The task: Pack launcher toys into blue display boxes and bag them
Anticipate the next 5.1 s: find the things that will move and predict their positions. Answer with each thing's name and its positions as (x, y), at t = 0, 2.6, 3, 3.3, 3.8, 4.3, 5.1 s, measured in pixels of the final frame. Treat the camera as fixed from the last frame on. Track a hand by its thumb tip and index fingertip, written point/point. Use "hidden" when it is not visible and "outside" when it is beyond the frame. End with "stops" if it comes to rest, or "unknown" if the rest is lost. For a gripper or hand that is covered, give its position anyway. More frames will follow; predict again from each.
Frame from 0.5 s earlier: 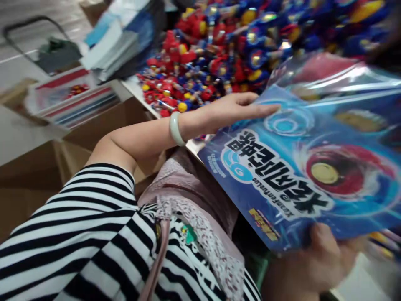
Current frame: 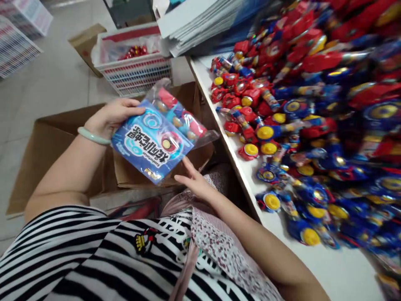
bagged blue display box of toys: (162, 134) (192, 161) stops
blue and white cardboard display box: hidden outside outside outside (236, 23) (259, 49) hidden
left hand: (149, 112)/(148, 114) (233, 6)/(226, 9) outside (221, 14)/(220, 14) (206, 75)/(217, 64) (268, 32)/(250, 46) unknown

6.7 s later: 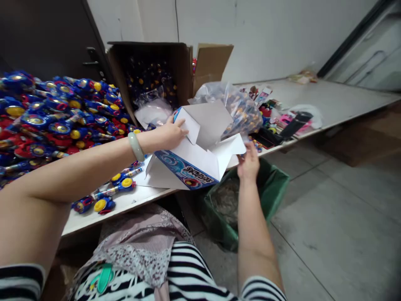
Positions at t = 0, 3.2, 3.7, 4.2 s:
blue and white cardboard display box: (194, 150) (160, 140) (156, 152) (156, 144)
left hand: (181, 137)/(184, 139) (125, 144)/(142, 150) unknown
right hand: (249, 151)/(248, 143) (186, 143)/(174, 139) (179, 164)/(178, 158) (175, 146)/(175, 151)

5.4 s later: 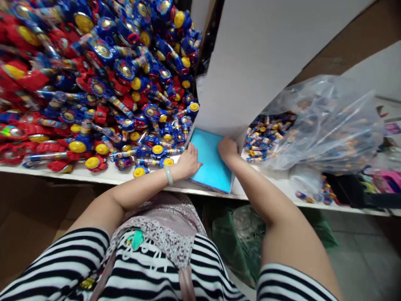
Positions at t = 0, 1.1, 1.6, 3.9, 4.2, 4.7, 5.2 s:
red launcher toy: (95, 163) (95, 163) (91, 161) (221, 127) (220, 126) (219, 122) (215, 125)
red launcher toy: hidden hidden hidden (141, 134) (187, 162) (196, 168) (197, 170)
red launcher toy: hidden hidden hidden (119, 155) (167, 178) (181, 183) (185, 184)
left hand: (201, 163)/(197, 149) (48, 150)/(47, 137) (49, 154)/(57, 143) (131, 143)/(140, 134) (168, 168)/(181, 158) (182, 172)/(193, 167) (184, 172)/(197, 169)
right hand: (223, 141)/(225, 142) (68, 140)/(62, 139) (92, 165)/(85, 160) (218, 131)/(220, 117) (216, 130)/(219, 116) (215, 129)/(216, 114) (213, 132)/(213, 117)

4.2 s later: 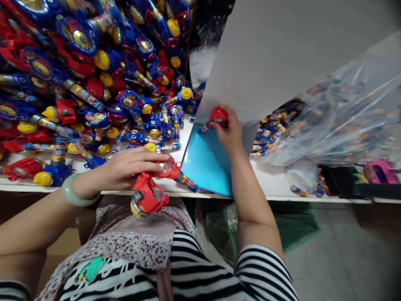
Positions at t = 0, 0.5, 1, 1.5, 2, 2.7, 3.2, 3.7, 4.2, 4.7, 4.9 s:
blue and white cardboard display box: (213, 152) (213, 152) (213, 152) (213, 152) (213, 152) (213, 152) (213, 152) (212, 157) (218, 161) (226, 167) (217, 150)
red launcher toy: (217, 118) (215, 113) (210, 117) (206, 121) (210, 122) (210, 122) (210, 122) (210, 122) (209, 117) (221, 129) (208, 114)
red launcher toy: (174, 171) (187, 175) (188, 176) (189, 171) (236, 125) (214, 132) (215, 131) (202, 137) (187, 128) (209, 140) (202, 128)
red launcher toy: (148, 196) (167, 196) (173, 196) (172, 191) (169, 113) (192, 128) (191, 126) (186, 127) (159, 110) (190, 125) (184, 118)
left hand: (149, 180)/(166, 167) (168, 181)/(182, 174) (173, 178)/(188, 173) (174, 174)/(188, 170) (183, 137)/(179, 128) (189, 145)/(192, 133) (189, 146)/(192, 135) (189, 146)/(189, 136) (179, 142)/(177, 130) (200, 150)/(196, 141) (194, 140)/(191, 132)
right hand: (212, 123)/(215, 104) (210, 121)/(212, 102) (208, 125)/(208, 106) (206, 127)/(206, 108) (215, 133)/(234, 111) (204, 136)/(218, 120) (205, 137)/(218, 121) (201, 149)/(211, 126) (230, 181)/(239, 162) (247, 177)/(240, 167) (238, 159)/(233, 150)

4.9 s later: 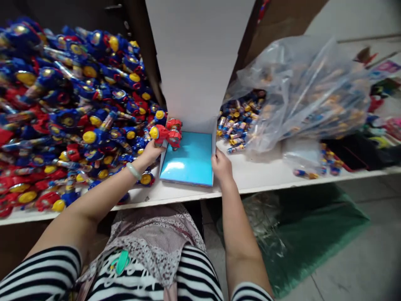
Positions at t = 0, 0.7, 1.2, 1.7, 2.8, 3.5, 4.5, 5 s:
blue and white cardboard display box: (189, 150) (181, 160) stops
red launcher toy: (159, 134) (160, 150) (163, 153) stops
blue launcher toy: (140, 165) (140, 165) (137, 167) (128, 154) (192, 127) (187, 130) (185, 128) (185, 128)
blue launcher toy: hidden hidden hidden hidden (132, 164) (119, 158) (185, 141) (184, 141)
blue launcher toy: hidden (97, 140) (97, 140) (97, 140) (97, 140) (97, 140) (106, 135) (131, 140)
left hand: (168, 148)/(166, 143) (153, 171)/(156, 162) (134, 180)/(141, 176) (117, 165)/(127, 169) (134, 173)/(142, 166) (112, 153)/(121, 151) (110, 140)/(110, 128) (135, 116)/(143, 106)
right hand: (214, 155)/(211, 149) (161, 156)/(168, 135) (164, 157)/(163, 143) (165, 159)/(161, 145) (191, 131)/(190, 118) (189, 136)/(186, 121) (185, 151)/(186, 136) (136, 150)/(129, 106)

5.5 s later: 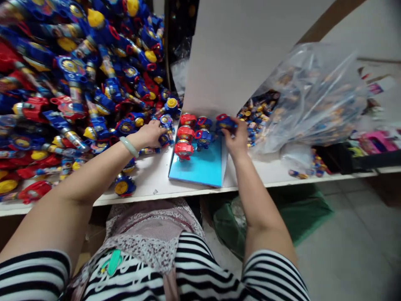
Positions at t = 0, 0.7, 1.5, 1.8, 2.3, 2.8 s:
blue launcher toy: (164, 130) (150, 113) (222, 135) (241, 136) (224, 141) (205, 144)
left hand: (159, 141)/(164, 131) (145, 113)/(144, 107) unknown
right hand: (223, 129)/(229, 118) (228, 130)/(230, 119) (211, 156)/(217, 112) (225, 143)/(242, 129) (220, 146)/(227, 137) (152, 189)/(144, 181)

